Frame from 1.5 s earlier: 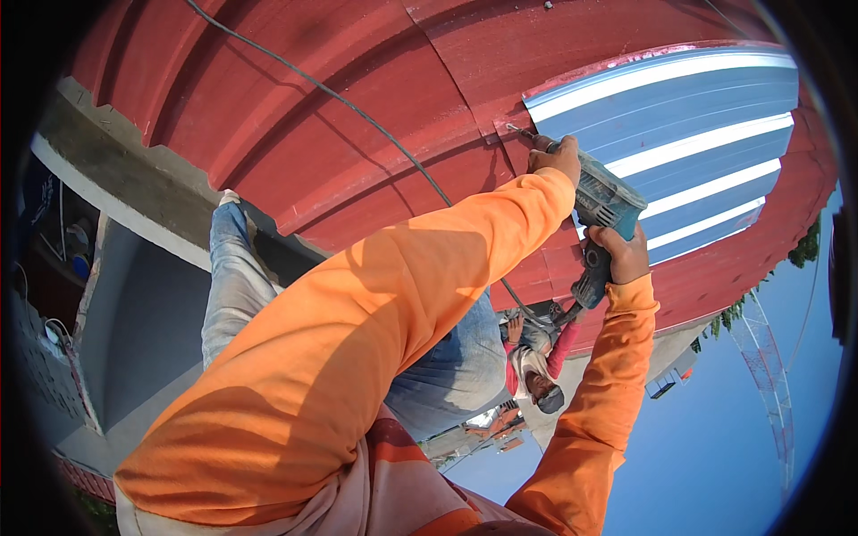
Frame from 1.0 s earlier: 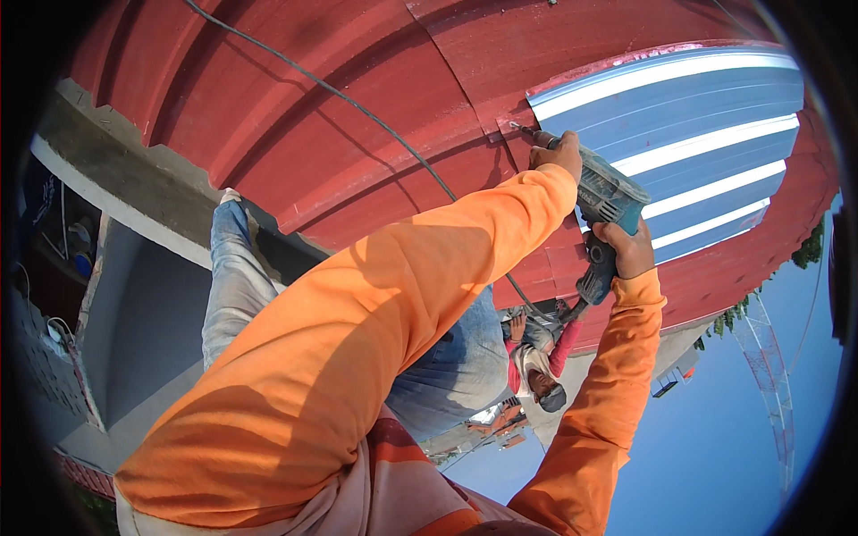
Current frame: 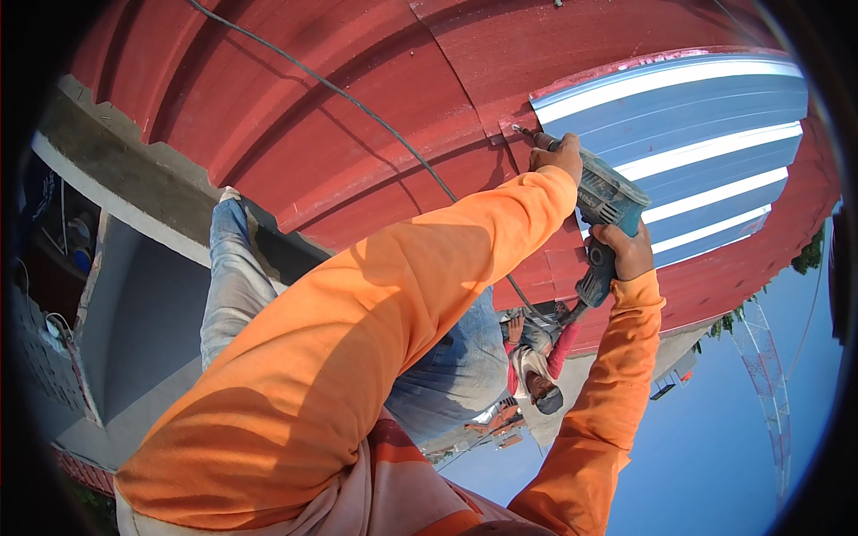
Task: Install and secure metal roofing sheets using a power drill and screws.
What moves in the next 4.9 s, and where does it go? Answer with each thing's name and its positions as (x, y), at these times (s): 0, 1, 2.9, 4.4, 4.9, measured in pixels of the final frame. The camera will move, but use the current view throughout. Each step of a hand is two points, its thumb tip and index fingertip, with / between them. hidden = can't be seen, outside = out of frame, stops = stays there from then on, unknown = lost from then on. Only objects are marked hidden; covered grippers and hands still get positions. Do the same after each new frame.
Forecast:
teal corded power drill: (606, 194) (600, 188) (599, 226) (188, 197) (203, 190)
left hand: (572, 134)/(545, 155) (563, 132)/(546, 147) (130, 168)/(126, 169) (164, 81)/(174, 91) (198, 101)/(206, 110)
right hand: (601, 228)/(602, 211) (598, 220)/(597, 205) (588, 258)/(601, 233) (232, 306)/(219, 250) (246, 285)/(237, 234)

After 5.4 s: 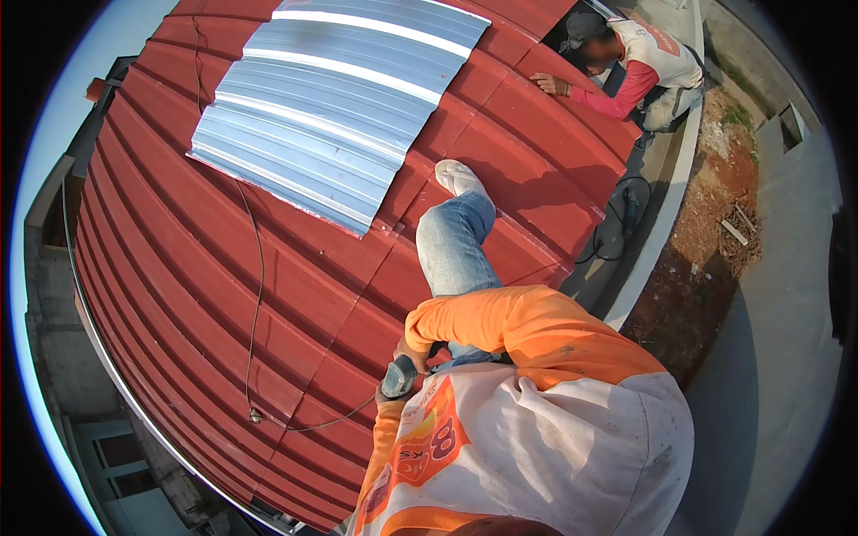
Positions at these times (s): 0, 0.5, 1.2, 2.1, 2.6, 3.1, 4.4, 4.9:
right hand: (426, 372)/(404, 368) (421, 371)/(397, 366) (438, 370)/(414, 365) stops

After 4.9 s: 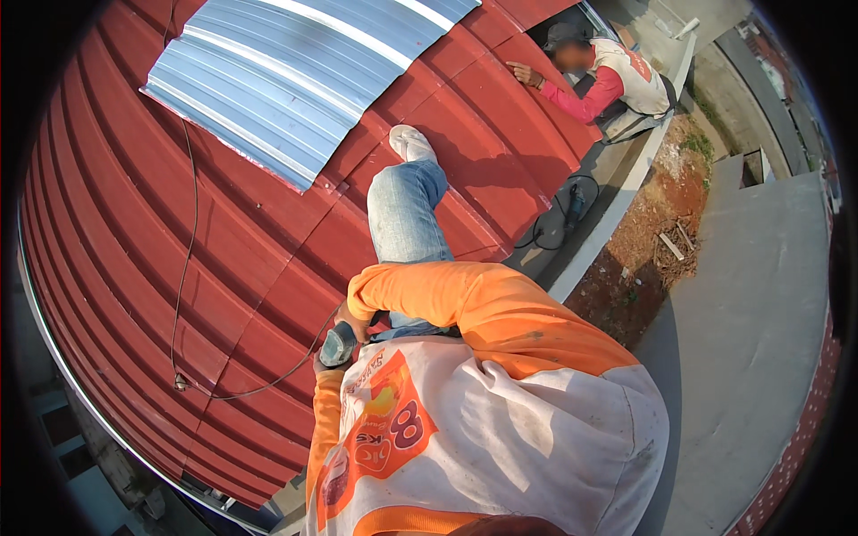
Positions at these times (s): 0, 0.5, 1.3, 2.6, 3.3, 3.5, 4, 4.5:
teal corded power drill: (337, 346) (333, 340) (390, 277) (338, 269) (345, 308) (381, 328) (422, 316) (393, 326)
left hand: (321, 349)/(330, 337) (312, 345)/(322, 333) (304, 219)/(267, 184) (366, 334)/(362, 332) (326, 335)/(349, 326) (342, 348)/(358, 331) (406, 333)/(420, 320) (423, 393)/(426, 391)

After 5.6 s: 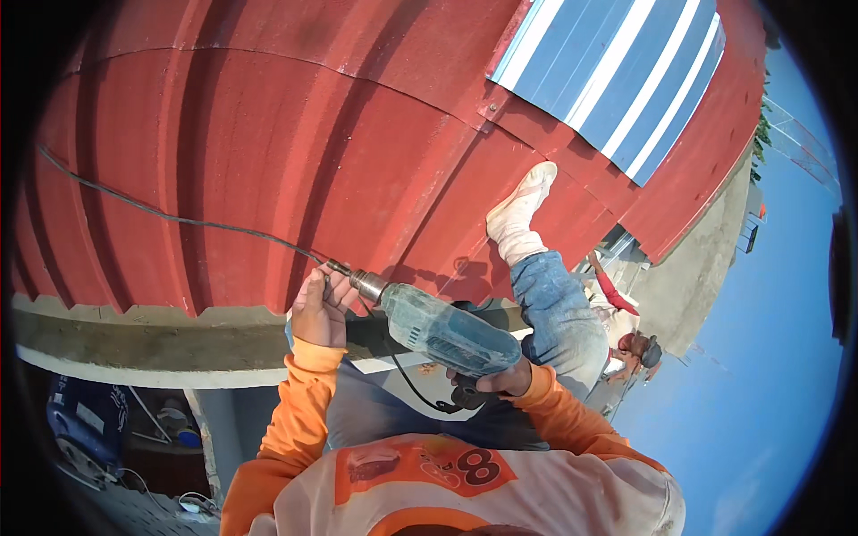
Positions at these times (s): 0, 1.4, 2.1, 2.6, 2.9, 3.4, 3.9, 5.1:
teal corded power drill: (445, 331) (569, 168) (556, 160) (562, 160) (561, 163) (564, 163) (587, 139) (589, 132)
blue-silver corrugated metal sheet: (617, 70) (617, 70) (617, 70) (622, 81) (641, 85) (652, 26) stops
roofing screw: (319, 260) hidden (513, 93) (556, 93) (560, 95) (554, 96) (516, 91) (511, 90)
left hand: (311, 277)/(326, 272) (506, 95)/(508, 93) (487, 94)/(487, 102) (508, 11)/(477, 11) outside (499, 52)/(486, 61) (546, 101)/(554, 113) (548, 95)/(556, 107)
right hand: (477, 390)/(453, 322) (567, 214)/(586, 164) (549, 203)/(573, 156) (555, 204)/(577, 153) (553, 207)/(575, 154) (554, 202)/(578, 157) (598, 161)/(587, 154) (598, 145)/(587, 146)

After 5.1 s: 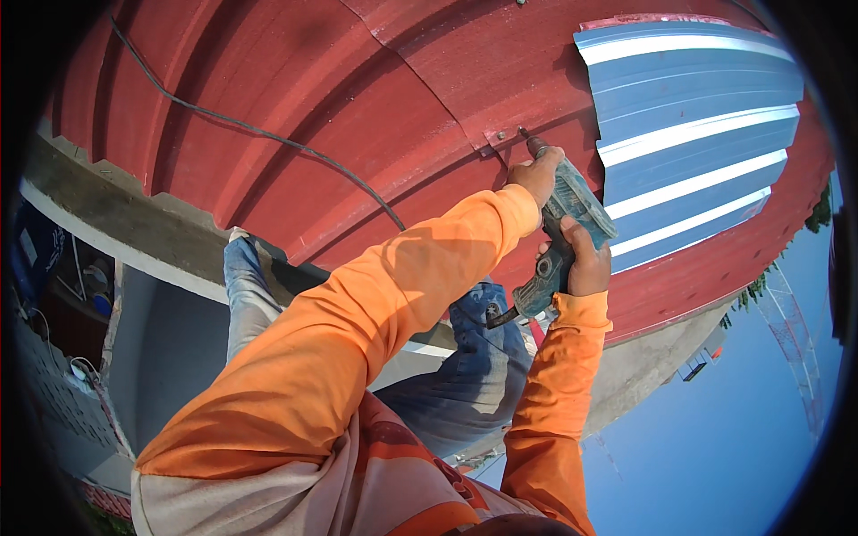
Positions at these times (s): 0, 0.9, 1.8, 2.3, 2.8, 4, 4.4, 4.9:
teal corded power drill: (574, 204) (576, 199) (575, 193) (569, 196) (575, 199) (358, 257) (274, 257) (206, 245)
left hand: (556, 152)/(558, 166) (556, 146)/(555, 162) (553, 142)/(554, 157) (551, 140)/(551, 153) (555, 146)/(553, 161) (260, 178)/(273, 177) (197, 210)/(212, 202) (173, 233)/(177, 224)
right hand: (572, 220)/(563, 215) (573, 214)/(564, 211) (576, 207)/(562, 205) (570, 208)/(565, 197) (574, 212)/(573, 205) (393, 295)/(379, 266) (292, 280)/(291, 258) (197, 258)/(214, 244)

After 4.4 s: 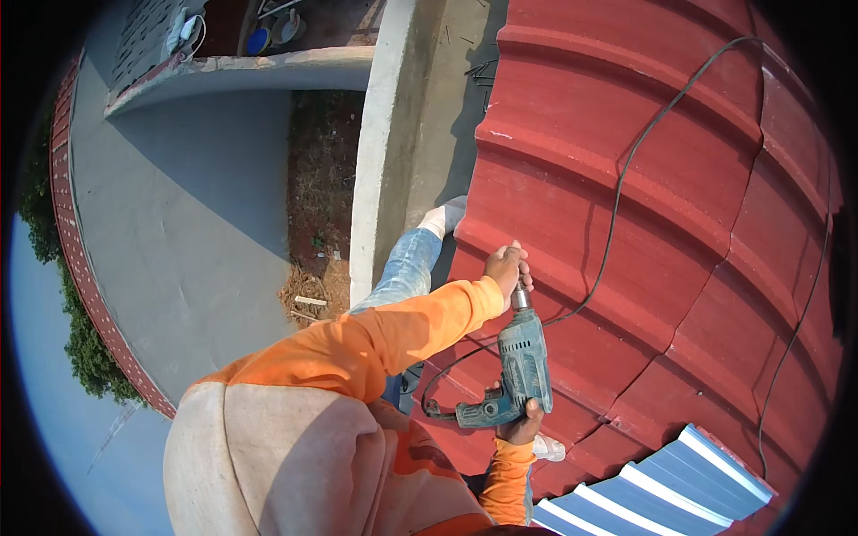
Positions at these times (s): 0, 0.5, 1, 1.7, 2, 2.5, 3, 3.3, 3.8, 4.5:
teal corded power drill: (524, 362) (478, 256) (475, 225) (483, 216) (491, 211) (513, 305) (504, 325) (531, 353) (573, 478) (536, 503)
long roofing screw: hidden hidden hidden hidden hidden hidden (434, 97) (530, 188) (650, 324) (636, 409)
left hand: (510, 236)/(521, 251) (438, 172)/(451, 177) (433, 165)/(443, 168) (439, 151)/(449, 155) (427, 145)/(452, 161) (475, 83)/(476, 78) (448, 107)/(447, 110) (530, 190)/(537, 196) (651, 327)/(650, 331) (631, 415)/(631, 415)
right hand: (534, 401)/(522, 370) (491, 277)/(485, 268) (469, 242)/(475, 232) (478, 233)/(483, 222) (488, 237)/(494, 228) (512, 327)/(512, 317) (494, 359)/(499, 342) (503, 403)/(517, 372) (527, 513)/(558, 480) (492, 520)/(521, 501)

